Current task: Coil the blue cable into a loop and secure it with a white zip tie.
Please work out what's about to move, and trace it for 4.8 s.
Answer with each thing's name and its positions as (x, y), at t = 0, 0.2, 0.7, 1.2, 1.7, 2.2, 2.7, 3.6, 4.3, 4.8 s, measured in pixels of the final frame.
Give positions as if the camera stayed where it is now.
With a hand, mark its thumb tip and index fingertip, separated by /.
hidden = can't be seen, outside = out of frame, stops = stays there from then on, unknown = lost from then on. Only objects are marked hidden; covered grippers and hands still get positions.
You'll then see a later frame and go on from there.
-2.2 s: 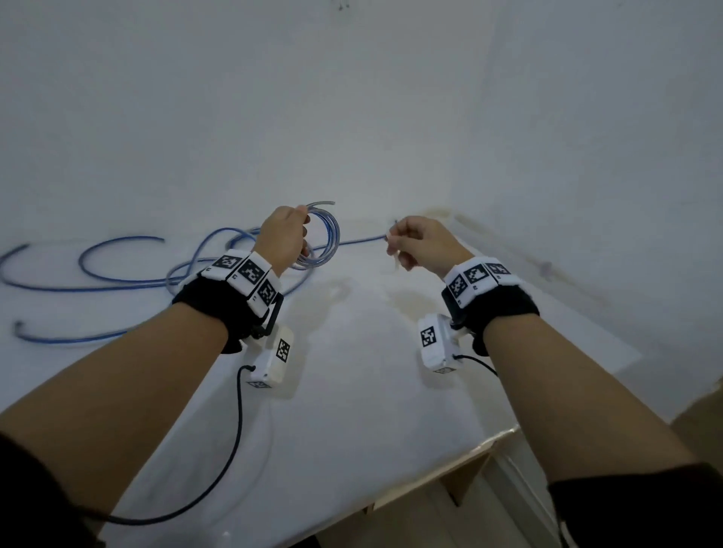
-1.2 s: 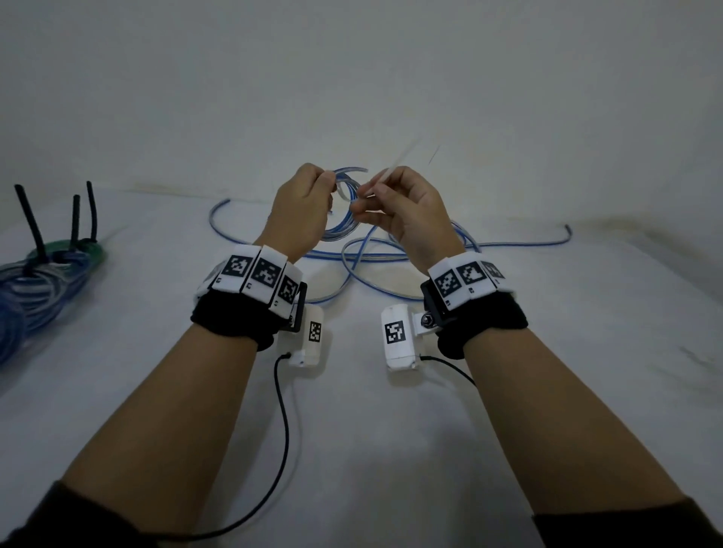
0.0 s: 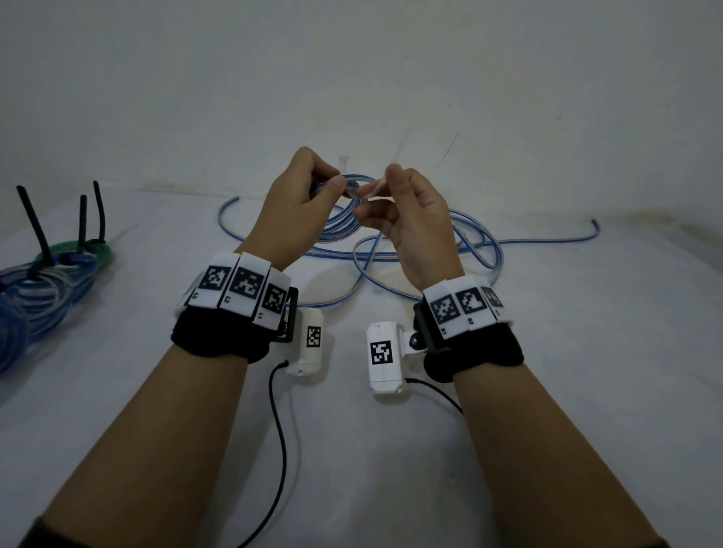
blue cable: (341, 208) (339, 205) (342, 208) (346, 207) (353, 208) (363, 216) (373, 252) (385, 259) (263, 194) (151, 187)
white zip tie: (378, 184) (370, 184) (366, 192) (368, 199) (372, 207) (380, 206) (399, 226) (401, 217) (287, 148) (202, 156)
left hand: (338, 174)/(335, 177) (338, 176)/(332, 159) (344, 180)/(347, 171) (351, 187)/(351, 178) (354, 195)/(356, 186) (364, 203)/(371, 192) (377, 218)/(394, 220) (382, 211)/(393, 216) (288, 140)/(284, 147) (163, 151)/(177, 161)
right hand: (392, 171)/(376, 192) (376, 185)/(379, 182) (381, 188)/(378, 197) (382, 198)/(389, 210) (384, 201)/(386, 216) (387, 188)/(378, 187) (407, 191)/(411, 197) (397, 190)/(403, 196) (295, 143)/(294, 177) (214, 179)/(204, 178)

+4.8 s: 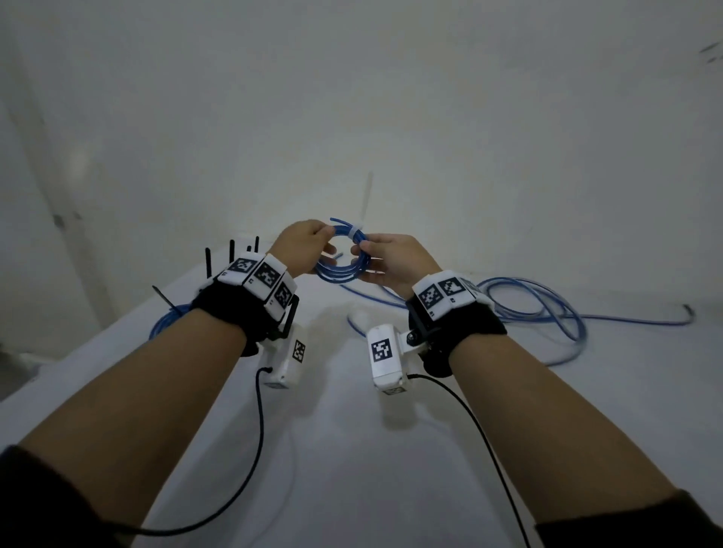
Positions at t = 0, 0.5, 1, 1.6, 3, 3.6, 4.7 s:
blue cable: (341, 253) (295, 270) (318, 302) stops
white zip tie: (356, 229) (315, 275) (322, 292) (322, 292) (322, 292) (322, 292) hidden
blue cable: (529, 314) (529, 314) (529, 314) (529, 314) (500, 267) (460, 260) (460, 287)
left hand: (331, 224)/(333, 230) (288, 243)/(275, 261) (325, 259)/(321, 270) (393, 326)/(389, 331) (483, 220)/(509, 224) (495, 226)/(500, 232) (497, 261)/(492, 289)
right hand: (363, 247)/(353, 245) (310, 274)/(312, 274) (351, 298)/(360, 302) (430, 350)/(433, 352) (552, 273)/(539, 273) (494, 273)/(498, 275) (522, 267)/(506, 284)

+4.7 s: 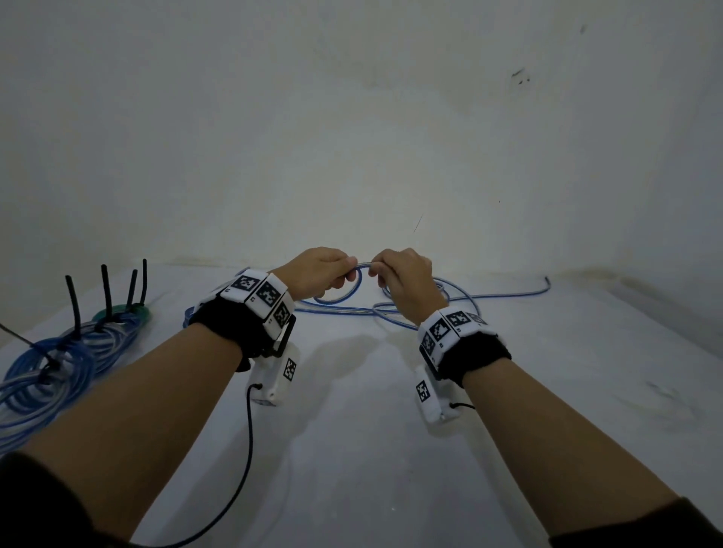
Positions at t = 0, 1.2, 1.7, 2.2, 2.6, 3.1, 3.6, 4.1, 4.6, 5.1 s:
blue cable: (356, 285) (343, 292) (350, 287) (356, 284) (355, 285) (353, 261) (331, 243) (325, 233) (329, 246) (347, 264)
left hand: (355, 255)/(351, 280) (339, 255)/(344, 276) (336, 265)/(343, 273) (343, 254)/(360, 267) (347, 255)/(350, 273) (327, 235)/(334, 247) (299, 211)/(311, 218) (296, 212)/(312, 214) (340, 245)/(341, 251) (337, 250)/(336, 266)
right hand: (377, 259)/(371, 276) (364, 255)/(358, 264) (368, 246)/(358, 258) (371, 250)/(364, 255) (377, 243)/(367, 252) (384, 265)/(383, 270) (360, 270)/(351, 264) (387, 281)/(375, 284) (358, 278)/(352, 285) (375, 261)/(378, 264)

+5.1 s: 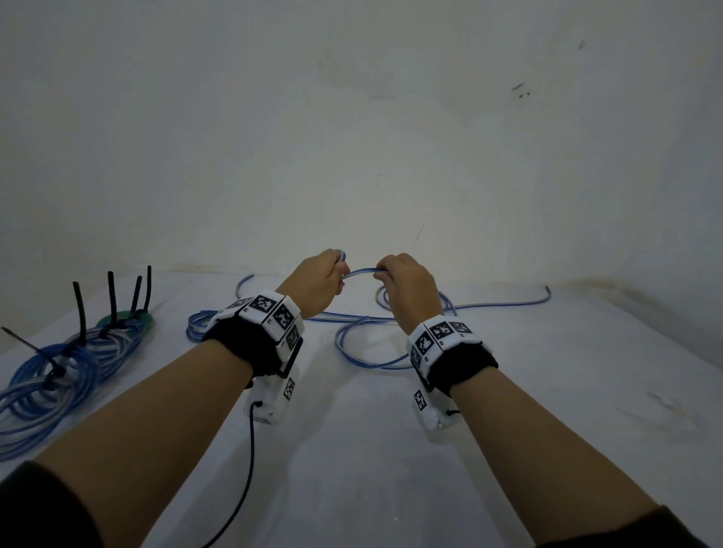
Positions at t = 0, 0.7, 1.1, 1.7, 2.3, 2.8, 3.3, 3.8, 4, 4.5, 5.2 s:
blue cable: (350, 272) (346, 292) (337, 286) (326, 255) (303, 246) (351, 269) (356, 300) (349, 278) (346, 274) (349, 273) (368, 271)
left hand: (341, 259)/(340, 274) (348, 270)/(329, 294) (336, 246)/(333, 278) (302, 225)/(313, 241) (289, 221)/(301, 226) (345, 267)/(344, 276) (356, 270)/(360, 291) (331, 246)/(342, 264) (324, 250)/(337, 260) (331, 247)/(347, 254) (357, 251)/(364, 262)
right hand: (379, 270)/(381, 272) (364, 273)/(366, 291) (379, 269)/(367, 271) (387, 297)/(391, 288) (384, 313)/(372, 316) (362, 282)/(355, 285) (373, 263)/(385, 268) (380, 298)/(388, 284) (381, 303)/(366, 299) (368, 308)/(364, 302) (379, 292)/(389, 292)

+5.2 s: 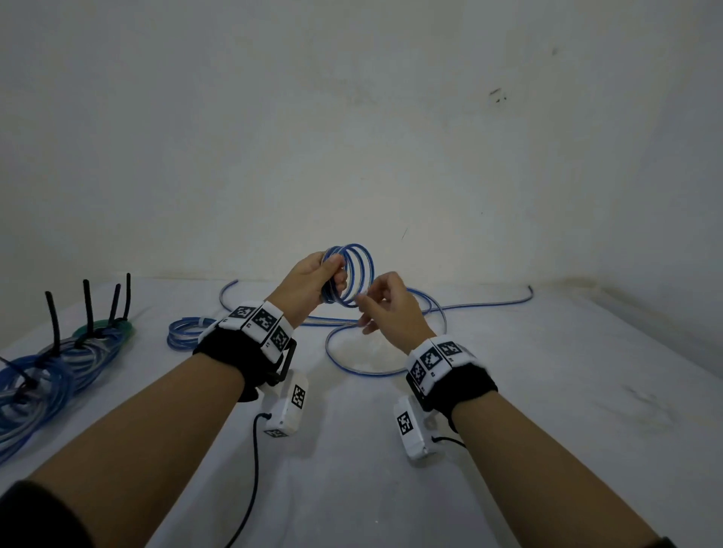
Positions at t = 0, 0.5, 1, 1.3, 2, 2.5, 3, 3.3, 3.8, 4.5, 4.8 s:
blue cable: (348, 275) (379, 301) (468, 332) (515, 336) (602, 349) (586, 343) (559, 339) (541, 338) (477, 314) (367, 310) (353, 309)
white zip tie: hidden hidden hidden hidden hidden (650, 423) (644, 421) (644, 393) (566, 304) (403, 279) (365, 291)
left hand: (336, 254)/(343, 265) (376, 263)/(378, 289) (467, 281)/(475, 315) (514, 297)/(524, 319) (594, 313)/(604, 334) (582, 310)/(590, 330) (552, 305)/(560, 325) (534, 303)/(543, 324) (478, 287)/(484, 307) (365, 277)/(359, 284) (345, 278)/(349, 289)
right hand: (360, 295)/(369, 294) (391, 275)/(381, 265) (473, 293)/(473, 297) (524, 298)/(529, 301) (690, 428)/(672, 414) (664, 410)/(652, 411) (650, 414)/(641, 410) (644, 400)/(644, 405) (561, 307)/(557, 312) (393, 286)/(388, 287) (366, 297)/(362, 288)

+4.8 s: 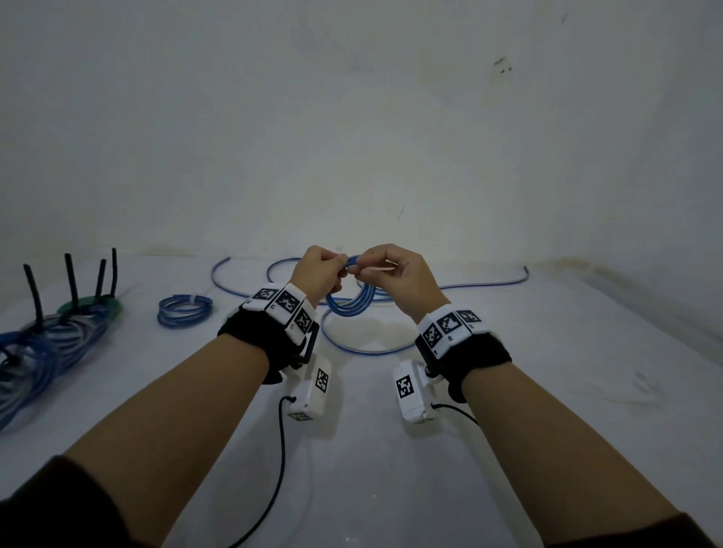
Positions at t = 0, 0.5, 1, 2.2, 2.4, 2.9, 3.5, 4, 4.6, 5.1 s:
blue cable: (350, 287) (346, 291) (348, 285) (351, 283) (350, 282) (350, 298) (354, 305) (354, 297) (349, 295) (291, 267)
white zip tie: (364, 268) (362, 251) (360, 249) (363, 262) (365, 269) (367, 276) (369, 273) (362, 267) (362, 263) (298, 238)
left hand: (343, 255)/(346, 266) (339, 258)/(342, 263) (348, 249)/(351, 242) (347, 259)/(352, 259) (352, 257)/(356, 256) (356, 268)/(363, 270) (358, 267)/(363, 275) (358, 268)/(358, 265) (354, 259)/(350, 263) (286, 234)/(298, 237)
right hand: (364, 274)/(360, 265) (363, 257)/(352, 264) (367, 253)/(369, 263) (367, 254)/(364, 249) (367, 250)/(365, 253) (377, 242)/(372, 250) (371, 245)/(376, 254) (359, 247)/(354, 258) (355, 248)/(358, 255) (300, 238)/(292, 244)

